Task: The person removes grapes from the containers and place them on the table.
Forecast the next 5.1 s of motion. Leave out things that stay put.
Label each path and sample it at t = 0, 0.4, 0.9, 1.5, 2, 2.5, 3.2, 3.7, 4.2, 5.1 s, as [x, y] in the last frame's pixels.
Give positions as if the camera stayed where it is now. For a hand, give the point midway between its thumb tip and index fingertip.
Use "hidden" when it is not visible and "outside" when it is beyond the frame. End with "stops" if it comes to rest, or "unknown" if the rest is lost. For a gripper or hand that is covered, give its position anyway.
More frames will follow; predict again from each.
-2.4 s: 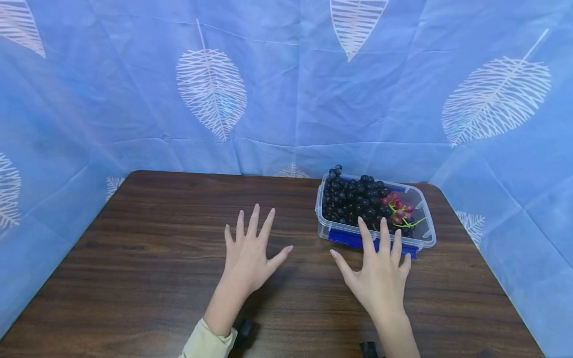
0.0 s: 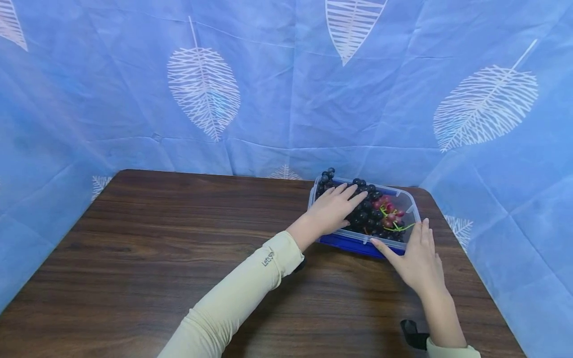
large black grape bunch: [356, 204] [356, 204] [361, 207] [359, 203] [352, 200] [358, 189] [342, 165] [309, 153] [270, 153] [212, 168]
left hand: [366, 209] [371, 212] [372, 212] [370, 198] [366, 186] [373, 171] [356, 144] [321, 128] [281, 128] [217, 145]

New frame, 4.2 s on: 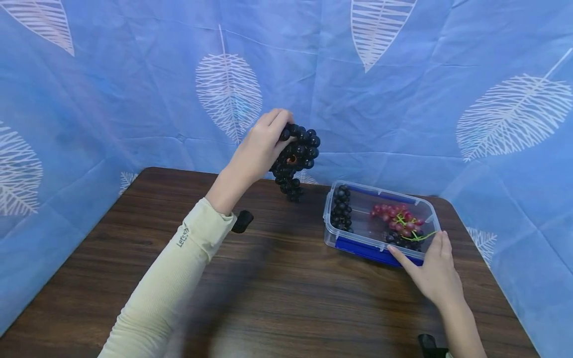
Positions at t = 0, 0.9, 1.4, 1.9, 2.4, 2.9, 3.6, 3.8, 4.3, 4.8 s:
large black grape bunch: [292, 156] [236, 168] [226, 182] [220, 193] [217, 201] [217, 203] stops
left hand: [302, 132] [239, 147] [229, 165] [222, 188] [217, 206] [229, 208] [268, 205] [280, 206] [317, 208] [347, 211]

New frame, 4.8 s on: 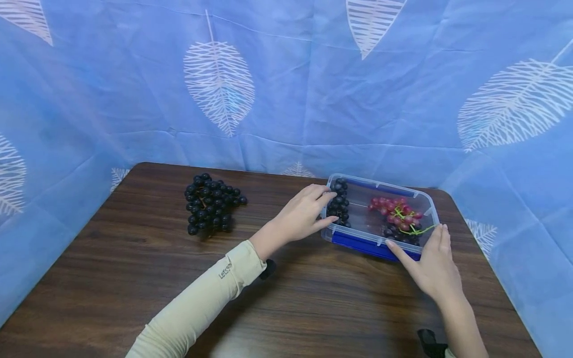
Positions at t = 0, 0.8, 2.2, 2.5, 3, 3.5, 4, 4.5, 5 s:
red grape bunch with green stem: [397, 212] [397, 212] [397, 212] [406, 216] [406, 208] [400, 195] [388, 184] [348, 169] [308, 175]
left hand: [343, 206] [376, 208] [411, 212] [412, 213] [412, 207] [406, 195] [396, 184] [356, 168] [318, 172]

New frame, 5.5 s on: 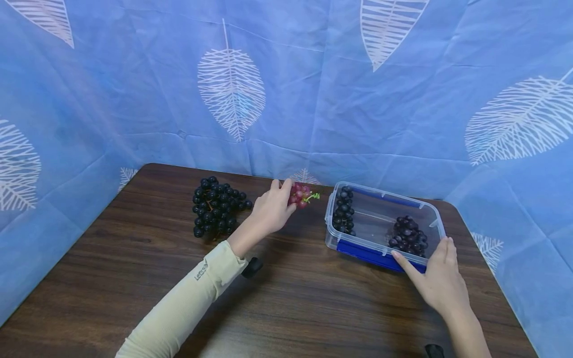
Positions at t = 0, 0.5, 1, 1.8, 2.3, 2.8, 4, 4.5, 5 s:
red grape bunch with green stem: [295, 196] [285, 209] [284, 217] [280, 221] stops
elongated black grape bunch: [344, 211] [344, 211] [344, 211] [344, 211] [344, 211] [344, 211] [360, 211] [361, 217] [363, 223]
left hand: [302, 194] [293, 206] [295, 212] [336, 203] [364, 215] [362, 227] [362, 215] unknown

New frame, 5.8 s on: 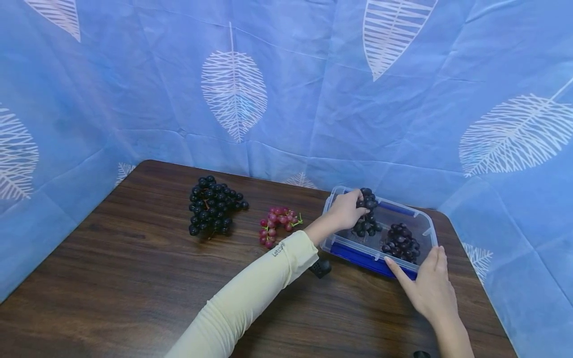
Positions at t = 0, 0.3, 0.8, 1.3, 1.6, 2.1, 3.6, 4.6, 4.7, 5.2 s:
elongated black grape bunch: [365, 212] [365, 201] [358, 188] [347, 191] [339, 206] [319, 237] [206, 276] [186, 283] stops
left hand: [373, 205] [374, 196] [368, 182] [356, 184] [348, 199] [328, 229] [213, 269] [202, 267] [212, 266] [281, 278]

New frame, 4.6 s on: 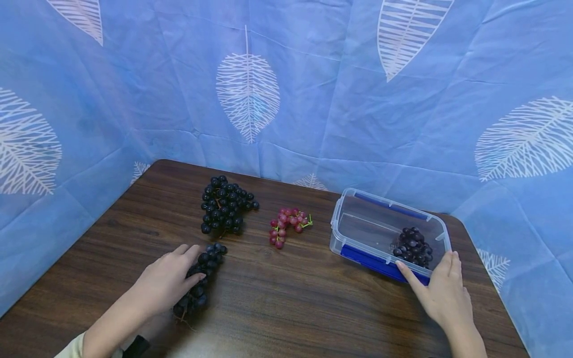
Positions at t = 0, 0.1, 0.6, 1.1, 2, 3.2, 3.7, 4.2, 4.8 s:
small dark purple grape bunch: [413, 247] [413, 247] [413, 247] [413, 247] [413, 247] hidden hidden [403, 246] [392, 229]
left hand: [214, 265] [223, 264] [291, 278] [343, 264] [399, 245] unknown

